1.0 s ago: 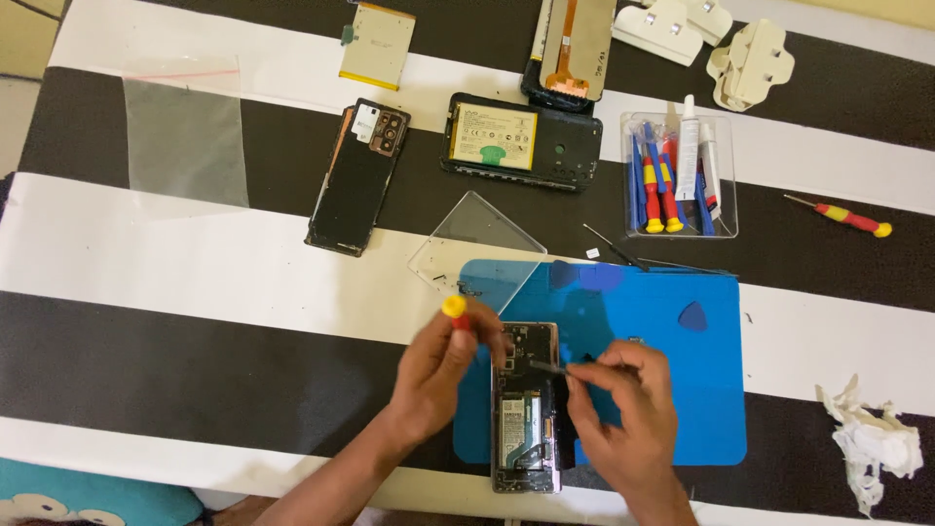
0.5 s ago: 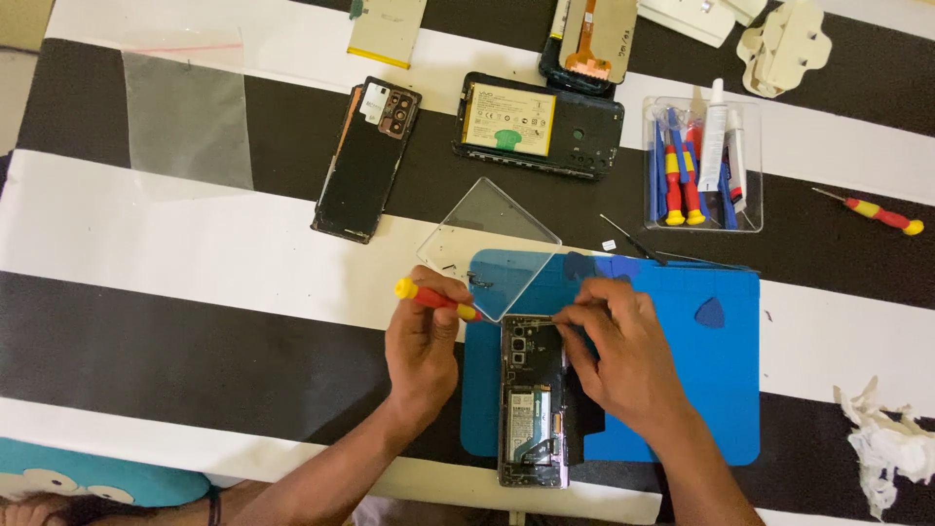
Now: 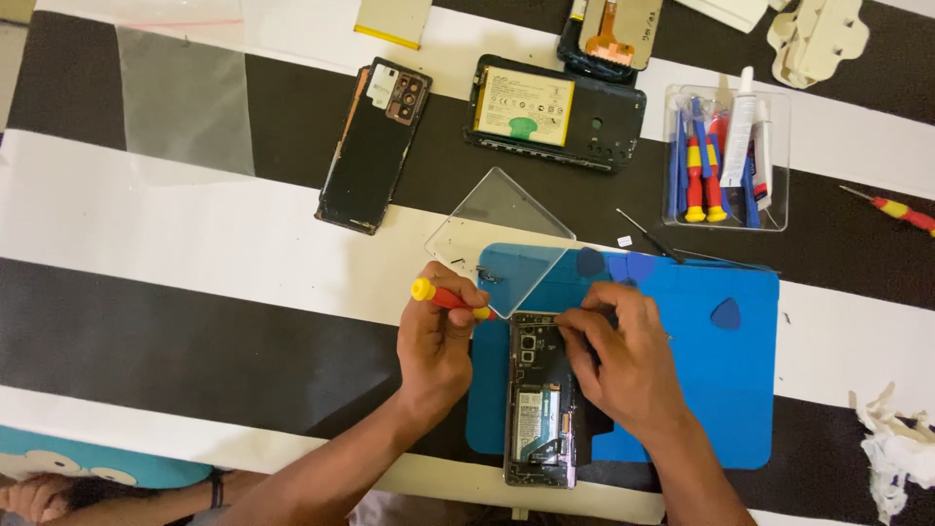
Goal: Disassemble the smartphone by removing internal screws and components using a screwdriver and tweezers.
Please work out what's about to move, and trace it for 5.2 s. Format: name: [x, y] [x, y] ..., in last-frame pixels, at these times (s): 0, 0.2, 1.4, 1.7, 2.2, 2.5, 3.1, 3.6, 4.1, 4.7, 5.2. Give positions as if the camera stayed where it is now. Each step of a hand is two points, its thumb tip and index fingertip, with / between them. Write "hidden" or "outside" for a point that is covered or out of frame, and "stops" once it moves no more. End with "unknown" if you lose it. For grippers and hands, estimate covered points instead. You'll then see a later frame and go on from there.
red and yellow screwdriver: [454, 301] [455, 302] [466, 312] [467, 316] [476, 323] [494, 333] [491, 337] [488, 337] stops
left hand: [462, 305]/[479, 301] [464, 307]/[481, 302] [477, 320]/[496, 319] [484, 325]/[498, 321] [498, 333]/[508, 322] [513, 327]/[529, 326] [508, 326]/[524, 328] [508, 332]/[522, 331] [495, 325]/[504, 330] [488, 326]/[502, 332] [497, 329]/[506, 331]
right hand: [561, 331]/[563, 312] [565, 329]/[564, 315] [570, 327]/[563, 329] [572, 326]/[564, 330] [571, 327]/[566, 332] [572, 327]/[568, 333] [575, 327]/[572, 333] [577, 328]/[572, 333] [570, 337]/[572, 318] stops

